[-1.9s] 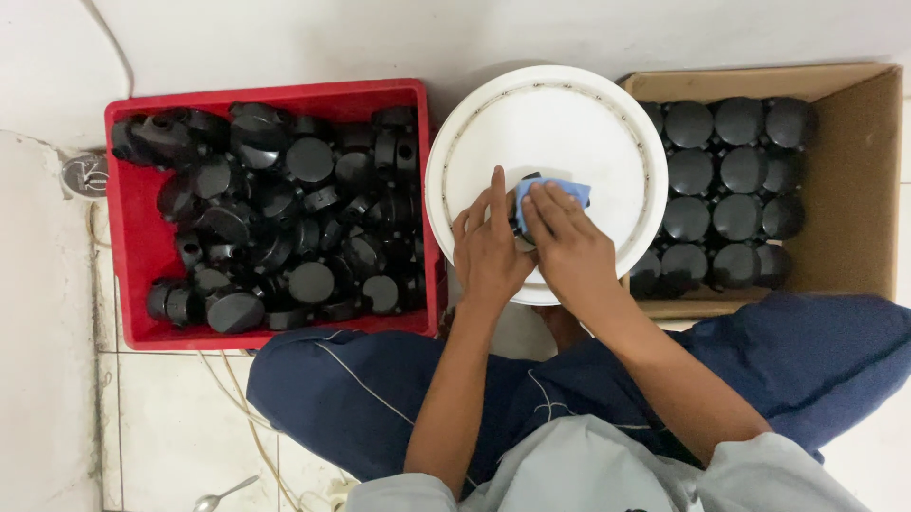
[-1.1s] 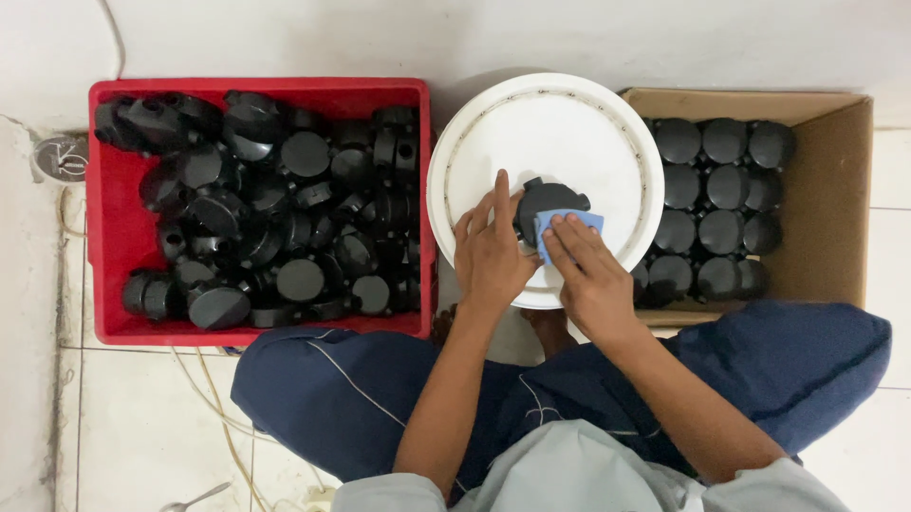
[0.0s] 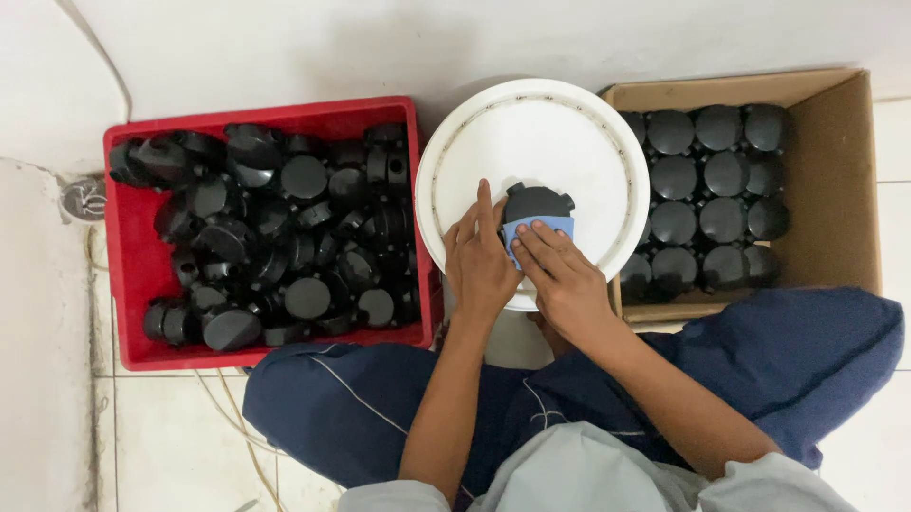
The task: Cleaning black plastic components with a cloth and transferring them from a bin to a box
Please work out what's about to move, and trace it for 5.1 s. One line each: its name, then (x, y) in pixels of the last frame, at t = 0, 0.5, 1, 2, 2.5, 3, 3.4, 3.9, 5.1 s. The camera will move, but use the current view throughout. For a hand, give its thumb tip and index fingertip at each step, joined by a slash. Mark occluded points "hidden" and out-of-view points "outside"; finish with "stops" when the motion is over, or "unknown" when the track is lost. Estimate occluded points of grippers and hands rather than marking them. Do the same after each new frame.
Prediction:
blue cloth: (538, 233) (540, 230) (537, 227) (600, 234) (585, 199) (581, 198) (605, 225) (598, 212) (594, 233)
left hand: (513, 245)/(480, 182) (512, 246)/(479, 182) (517, 247)/(481, 182) (556, 252)/(531, 186) (546, 252)/(536, 190) (544, 252)/(537, 190) (547, 251)/(540, 196) (545, 247)/(553, 223) (536, 245)/(548, 210)
right hand: (535, 265)/(513, 242) (534, 257)/(512, 238) (534, 254)/(512, 227) (587, 216)/(592, 212) (569, 197)/(585, 198) (567, 195)/(583, 199) (588, 212)/(598, 216) (576, 204)/(593, 203) (580, 228)/(595, 227)

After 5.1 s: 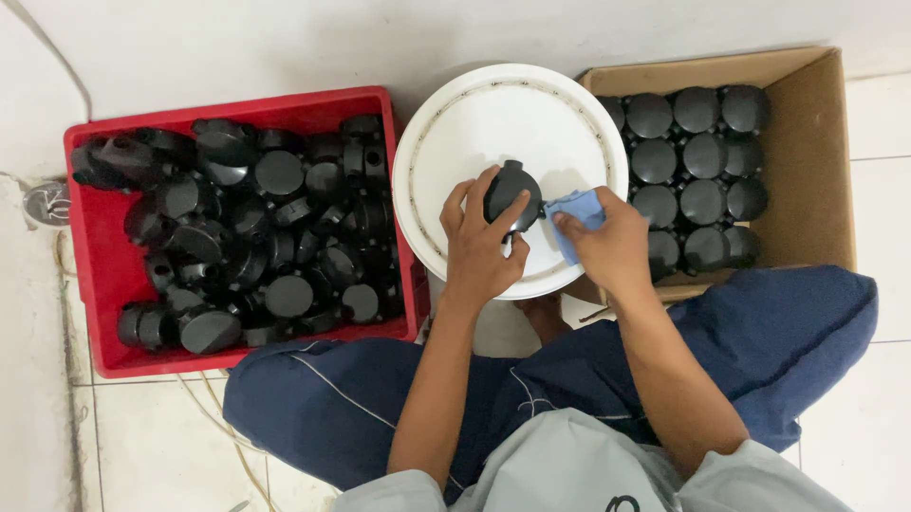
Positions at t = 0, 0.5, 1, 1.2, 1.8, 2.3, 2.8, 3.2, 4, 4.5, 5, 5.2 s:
blue cloth: (574, 220) (565, 187) (585, 210) (595, 195) (566, 201) (560, 201) (573, 188) (566, 196) (585, 216) (613, 219) (563, 217) (565, 237)
round black plastic component: (511, 198) (515, 198) (519, 193) (530, 193) (526, 208) (519, 209) (520, 201) (523, 209) (530, 213) stops
left hand: (515, 235)/(525, 198) (520, 229)/(529, 218) (525, 230)/(530, 192) (521, 222)/(522, 189) (528, 232)/(516, 183) (527, 230)/(511, 187) (522, 224)/(501, 180) (533, 228)/(515, 191) (532, 231)/(523, 194) (529, 228)/(510, 190) stops
right hand: (559, 216)/(575, 214) (553, 181)/(568, 185) (576, 205)/(587, 195) (591, 199)/(599, 178) (580, 200)/(567, 184) (574, 218)/(544, 191) (581, 210)/(557, 180) (584, 210)/(553, 187) (591, 246)/(559, 234) (620, 220)/(599, 200) (571, 245)/(540, 231) (594, 243)/(557, 230)

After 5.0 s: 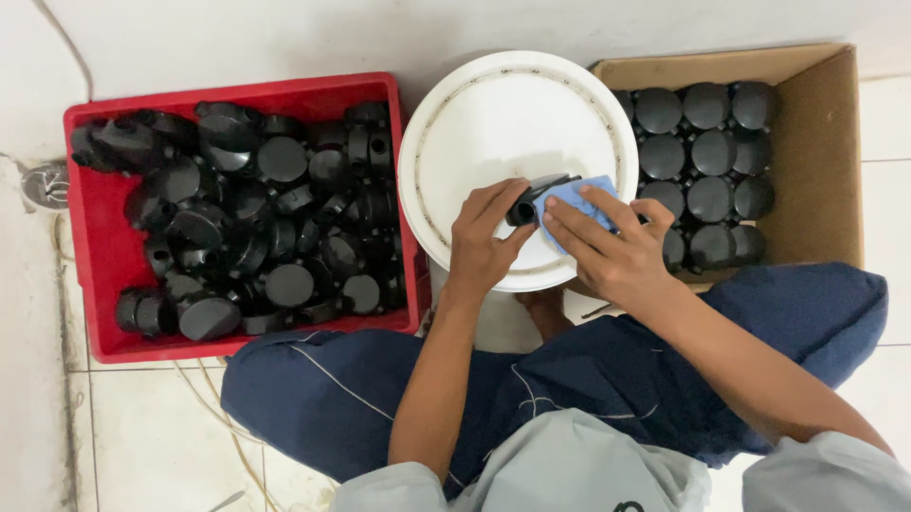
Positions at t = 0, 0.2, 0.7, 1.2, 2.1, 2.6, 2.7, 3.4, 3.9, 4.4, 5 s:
blue cloth: (575, 206) (577, 226) (577, 241) (578, 238) (606, 209) (594, 237) (603, 232) (617, 230) (599, 215) (605, 203) (558, 204)
left hand: (539, 222)/(525, 181) (541, 219)/(525, 177) (542, 214)/(537, 189) (532, 215)/(542, 196) (540, 221)/(523, 188) (533, 219)/(547, 198) (531, 223)/(546, 197) (537, 237)/(526, 192) (531, 219)/(500, 179) (544, 218)/(518, 189) (541, 226)/(533, 190)
right hand: (583, 235)/(551, 220) (606, 233)/(568, 220) (587, 233)/(578, 216) (569, 231)/(561, 228) (619, 205)/(601, 203) (597, 234)/(581, 224) (615, 240)/(582, 223) (608, 223)/(596, 212) (604, 212)/(589, 187) (608, 210)/(602, 187) (573, 219)/(554, 187)

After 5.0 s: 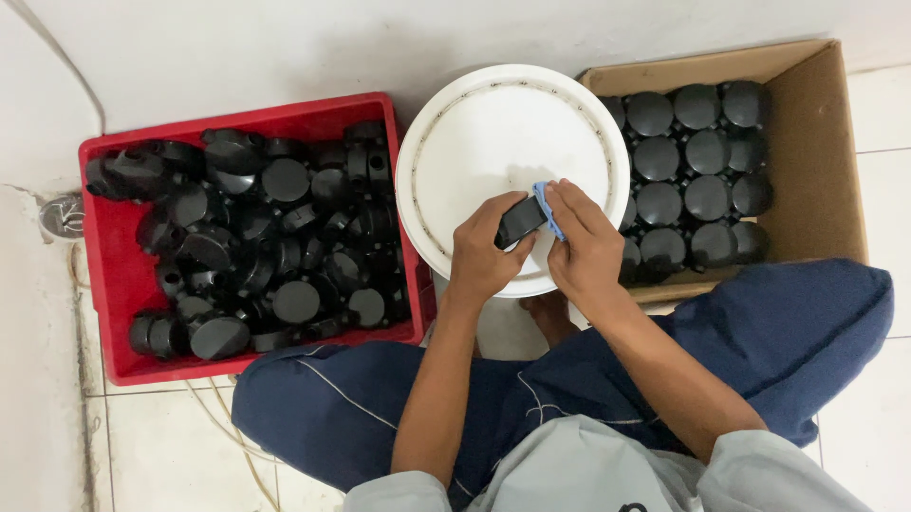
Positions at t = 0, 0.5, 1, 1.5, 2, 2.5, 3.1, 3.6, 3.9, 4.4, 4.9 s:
blue cloth: (548, 209) (545, 203) (540, 206) (522, 197) (525, 199) (524, 188) (523, 197) (521, 190) (553, 203) (568, 196) (576, 192)
round black plastic component: (521, 219) (516, 212) (520, 207) (512, 206) (514, 204) (510, 207) (515, 200) (516, 200) (525, 203) (489, 173) (520, 173)
left hand: (533, 232)/(523, 197) (526, 226)/(499, 172) (536, 254)/(504, 175) (528, 257)/(492, 175) (524, 250)/(474, 165) (525, 246)/(467, 161) (523, 247)/(462, 162) (524, 249)/(464, 162) (534, 250)/(486, 160) (481, 192)/(478, 156) (495, 197)/(502, 170)
right hand: (564, 224)/(542, 194) (563, 217)/(539, 186) (551, 231)/(525, 204) (524, 234)/(499, 212) (532, 240)/(500, 207) (530, 228)/(499, 196) (532, 239)/(496, 207) (527, 238)/(495, 210) (577, 233)/(542, 207) (559, 228)/(560, 185) (543, 211)/(562, 170)

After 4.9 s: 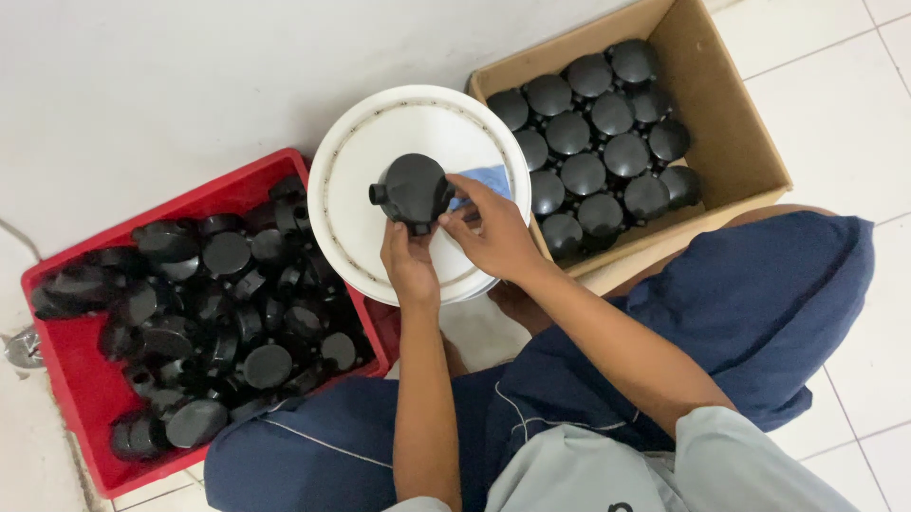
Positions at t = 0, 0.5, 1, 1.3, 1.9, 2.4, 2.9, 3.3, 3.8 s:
round black plastic component: (414, 191) (402, 199) (406, 202) (406, 200) (455, 170) (711, 76) (687, 103) (662, 95) (660, 92)
left hand: (401, 218)/(402, 192) (386, 226)/(352, 201) (385, 221)/(360, 207) (392, 225)/(366, 203) (449, 212)/(404, 191) (660, 115)/(636, 81) (654, 133)/(637, 121) stops
right hand: (442, 220)/(449, 178) (432, 223)/(433, 190) (436, 225)/(436, 196) (442, 223)/(440, 196) (490, 178)/(499, 142) (731, 106)/(768, 67) (700, 117)/(718, 118) (672, 108)/(688, 111) (669, 104)/(689, 106)

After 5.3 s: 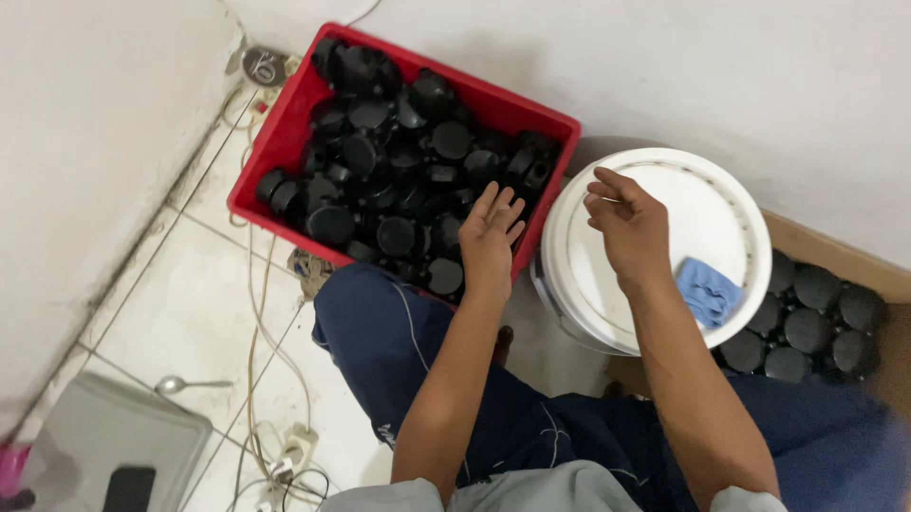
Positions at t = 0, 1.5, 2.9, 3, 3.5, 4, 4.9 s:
blue cloth: (706, 292) (706, 292) (712, 300) (721, 298) (709, 305) (720, 305) (712, 321)
round black plastic component: hidden (465, 211) (683, 268) stops
left hand: (508, 216)/(495, 190) (462, 225)/(444, 228) (689, 326)/(690, 306) (695, 333)/(690, 312) (715, 314)/(717, 306) (717, 315)/(715, 308) (708, 325)/(709, 320)
right hand: (590, 207)/(600, 178) (481, 222)/(491, 206) (729, 325)/(731, 312) (738, 319)/(742, 311) (727, 322)/(742, 306) (726, 325)/(735, 322) (730, 332)/(742, 327)

